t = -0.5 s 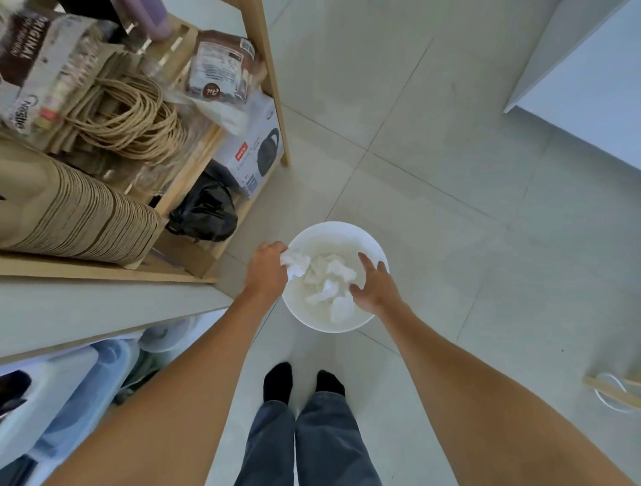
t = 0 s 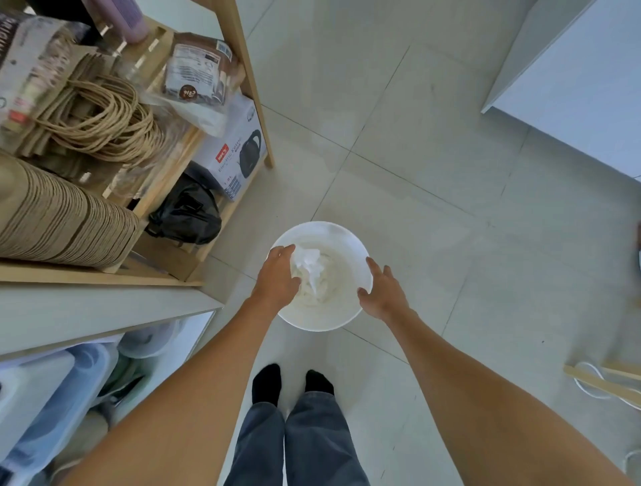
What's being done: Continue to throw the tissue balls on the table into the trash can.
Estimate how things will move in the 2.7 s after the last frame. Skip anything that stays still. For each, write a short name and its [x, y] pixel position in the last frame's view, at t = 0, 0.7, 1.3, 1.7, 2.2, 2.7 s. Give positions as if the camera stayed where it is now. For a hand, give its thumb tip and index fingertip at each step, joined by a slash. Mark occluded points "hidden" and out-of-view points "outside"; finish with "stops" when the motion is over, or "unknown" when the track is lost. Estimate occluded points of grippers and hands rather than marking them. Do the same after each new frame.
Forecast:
left hand: [299, 278]/[290, 244] [271, 244]/[242, 209] outside unknown
right hand: [361, 288]/[371, 255] [357, 241]/[369, 213] outside unknown

